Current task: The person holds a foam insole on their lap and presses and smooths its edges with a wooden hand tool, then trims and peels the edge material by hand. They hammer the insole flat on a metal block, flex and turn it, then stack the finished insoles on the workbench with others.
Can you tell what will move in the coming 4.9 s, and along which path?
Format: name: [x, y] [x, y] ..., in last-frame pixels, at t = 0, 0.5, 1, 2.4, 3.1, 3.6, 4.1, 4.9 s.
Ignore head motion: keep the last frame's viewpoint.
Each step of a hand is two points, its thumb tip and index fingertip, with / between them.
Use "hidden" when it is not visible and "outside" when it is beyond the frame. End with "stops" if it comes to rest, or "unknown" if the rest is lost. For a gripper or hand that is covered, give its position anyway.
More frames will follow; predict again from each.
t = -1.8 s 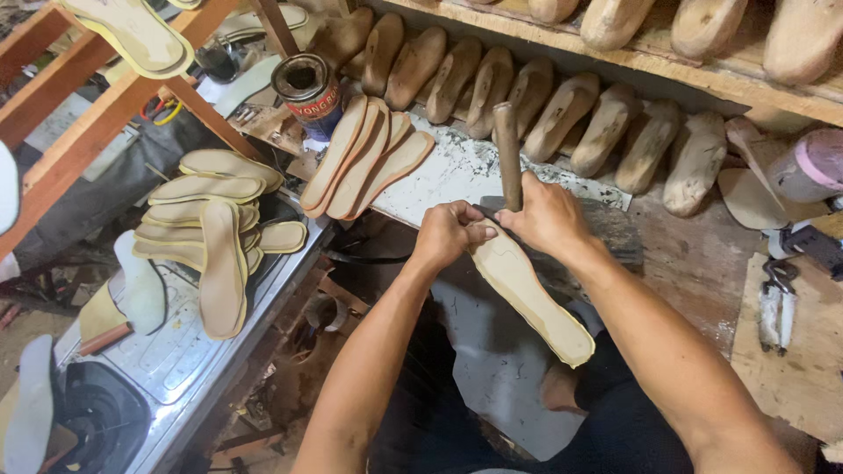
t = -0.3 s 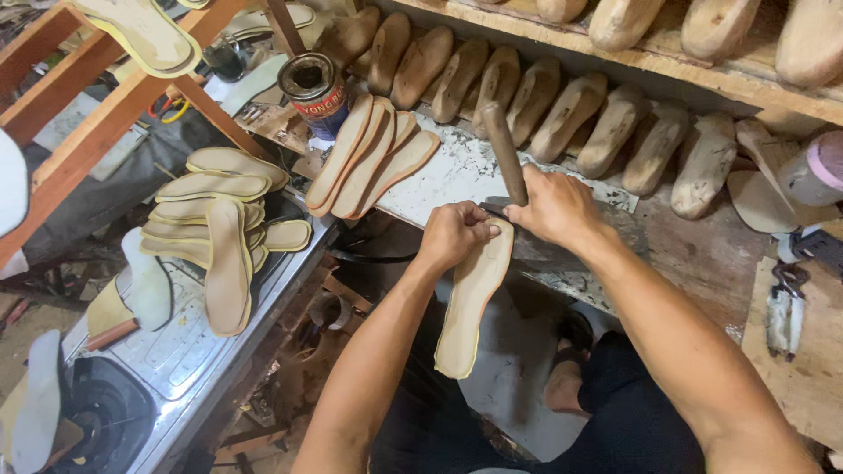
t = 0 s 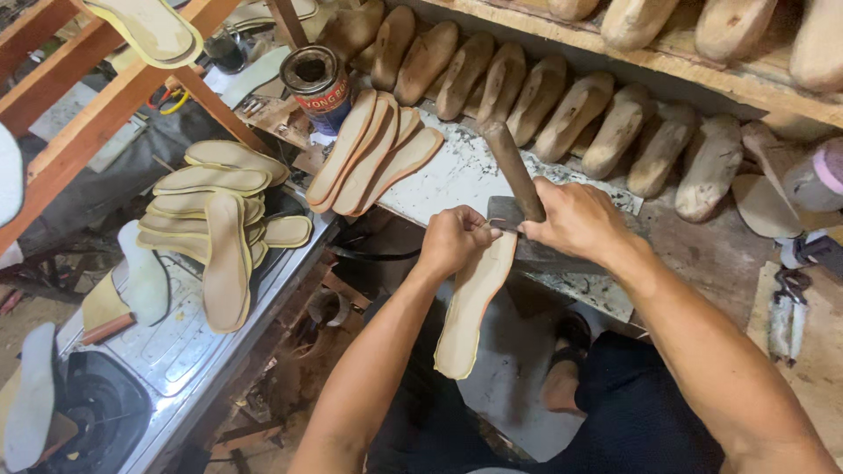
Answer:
wooden-handled hammer: [518, 182] [517, 183] [506, 179] [570, 195] [543, 171] [540, 184] [541, 173] [528, 183]
beige insole with orange rim: [472, 303] [458, 286] [466, 264] [473, 247] [497, 241] [487, 242] [501, 239] [517, 235]
left hand: [498, 234]/[482, 232] [495, 235]/[475, 228] [498, 233]/[481, 230] [480, 244]/[471, 213] [508, 237]/[492, 220] [477, 245]/[485, 222] [501, 237]/[487, 224] [500, 241]/[494, 223]
right hand: [524, 231]/[542, 200] [524, 233]/[545, 206] [512, 223]/[526, 197] [546, 236]/[580, 218] [538, 215]/[560, 188] [534, 227]/[554, 203] [537, 216]/[560, 196] [533, 221]/[553, 187]

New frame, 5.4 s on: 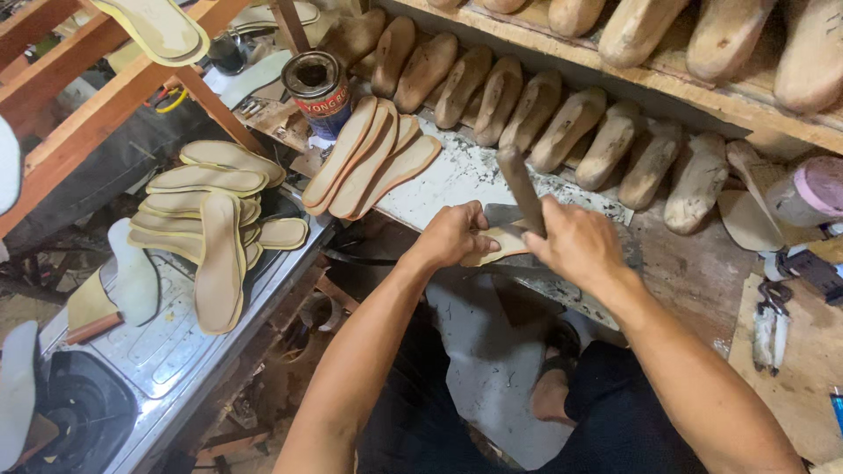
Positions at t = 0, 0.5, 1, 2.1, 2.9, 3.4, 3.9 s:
wooden-handled hammer: [523, 196] [539, 195] [529, 187] [515, 173] [524, 187] [525, 177] [524, 177]
beige insole with orange rim: [511, 244] [518, 243] [527, 248] [543, 286] [546, 294] [514, 307] [485, 307]
right hand: [525, 238]/[545, 219] [529, 236]/[555, 223] [522, 233]/[545, 213] [506, 226]/[529, 207] [524, 237]/[541, 216] [520, 227]/[543, 210] [519, 227]/[537, 200]

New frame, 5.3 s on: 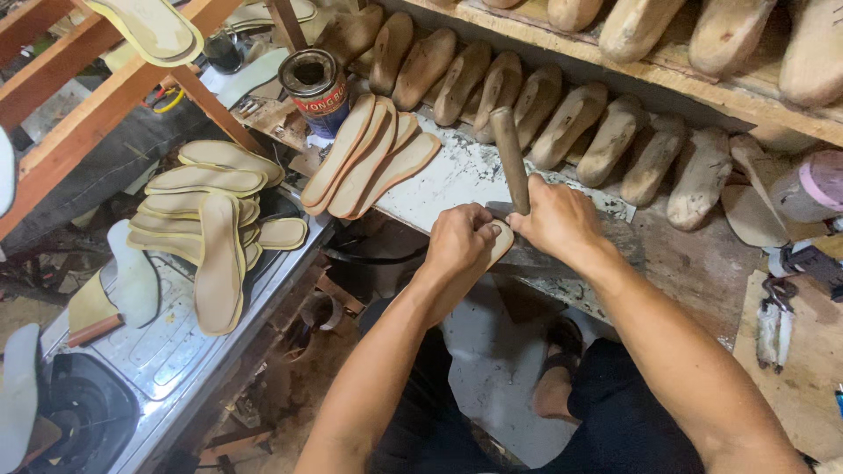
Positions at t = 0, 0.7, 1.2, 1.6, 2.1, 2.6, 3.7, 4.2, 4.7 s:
wooden-handled hammer: [512, 169] [514, 179] [509, 180] [536, 169] [520, 191] [584, 172] [604, 193] [633, 196] [666, 206]
beige insole with orange rim: [472, 274] [426, 269] [430, 255] [453, 239] [458, 237] [461, 236] [505, 283] [465, 316] [465, 316]
left hand: [496, 227]/[488, 223] [500, 234]/[488, 225] [500, 235]/[485, 227] [501, 244]/[487, 225] [511, 244]/[488, 210] [511, 245]/[488, 206] [486, 237]/[472, 231] [456, 242]/[450, 235] [500, 345]/[502, 339]
right hand: [510, 221]/[535, 199] [519, 229]/[531, 203] [511, 229]/[525, 198] [526, 216]/[545, 192] [522, 231]/[536, 204] [544, 210]/[568, 200] [548, 225]/[566, 215] [570, 228]/[589, 211] [601, 234]/[627, 218]

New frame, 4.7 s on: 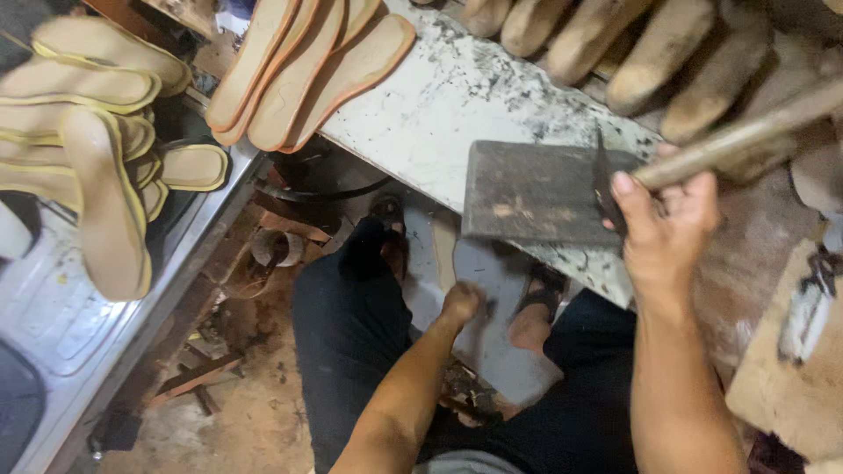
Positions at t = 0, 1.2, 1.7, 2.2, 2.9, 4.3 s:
wooden-handled hammer: [718, 146] [695, 163] [704, 141] [701, 135] [679, 126] [640, 164]
beige insole with orange rim: [445, 250] [436, 258] [384, 245] [278, 66] [285, 15] [285, 15]
beige insole with yellow edge and orange back: [105, 204] [105, 204] [105, 204] [105, 204] [111, 188] [441, 324]
left hand: [480, 279]/[483, 271] [453, 263]/[448, 255] [373, 306]/[372, 284] [176, 187]/[185, 154] [184, 224]/[122, 200] [420, 279]/[427, 264]
right hand: [622, 178]/[658, 157] [639, 198]/[673, 173] [604, 162]/[638, 133] [602, 155]/[632, 128] [612, 136]/[633, 133] [457, 333]/[461, 315]

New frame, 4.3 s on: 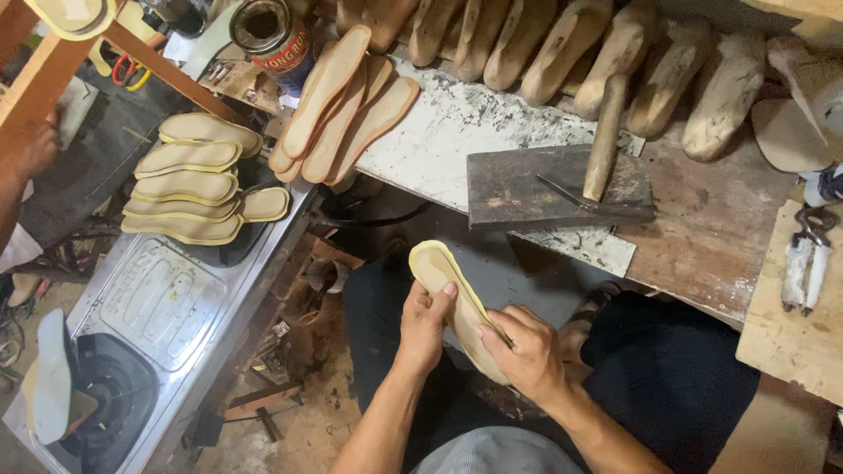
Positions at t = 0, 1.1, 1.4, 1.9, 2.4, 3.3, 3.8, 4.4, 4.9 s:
beige insole with yellow edge and orange back: [461, 309] [466, 319] [447, 300] [465, 313] [488, 334] [505, 442] [500, 425] [508, 401] [504, 405]
left hand: [447, 286]/[452, 274] [447, 343]/[446, 298] [454, 333]/[440, 294] [467, 336]/[472, 311] [489, 355]/[491, 333] [471, 395]/[510, 378] [468, 372]/[500, 361] [476, 348]/[490, 340] [470, 330]/[477, 337]
right hand: [484, 332]/[487, 316] [489, 344]/[479, 334] [496, 332]/[499, 296] [512, 337]/[505, 338] [521, 341]/[513, 335] [542, 383]/[526, 382] [539, 376]/[519, 373] [538, 360]/[529, 359] [533, 359]/[531, 353]

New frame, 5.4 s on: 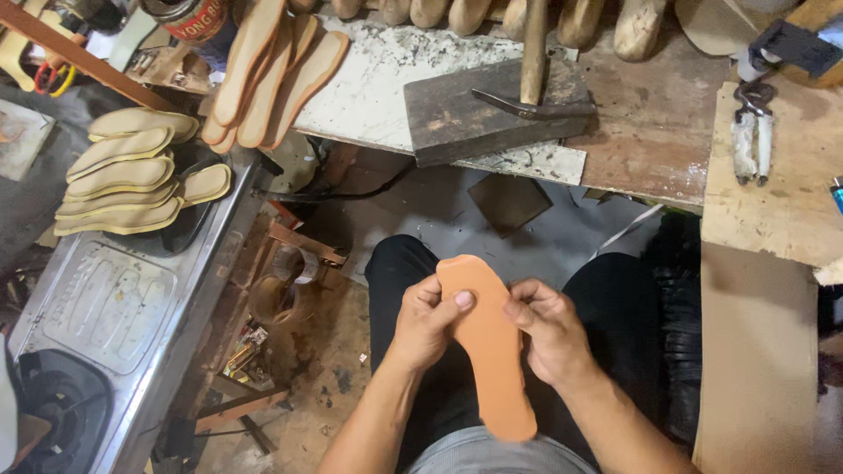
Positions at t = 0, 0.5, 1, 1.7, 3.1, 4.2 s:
beige insole with yellow edge and orange back: [490, 345] [479, 348] [480, 345] [474, 324] [443, 270] [413, 282]
left hand: [466, 295]/[475, 277] [466, 299]/[479, 274] [464, 294]/[477, 274] [445, 245]/[464, 241] [469, 318]/[475, 297] [449, 314]/[455, 301]
right hand: [509, 304]/[508, 299] [505, 289]/[498, 288] [508, 267]/[498, 283] [508, 287]/[494, 296] [506, 302]/[498, 302] [508, 312]/[496, 315]

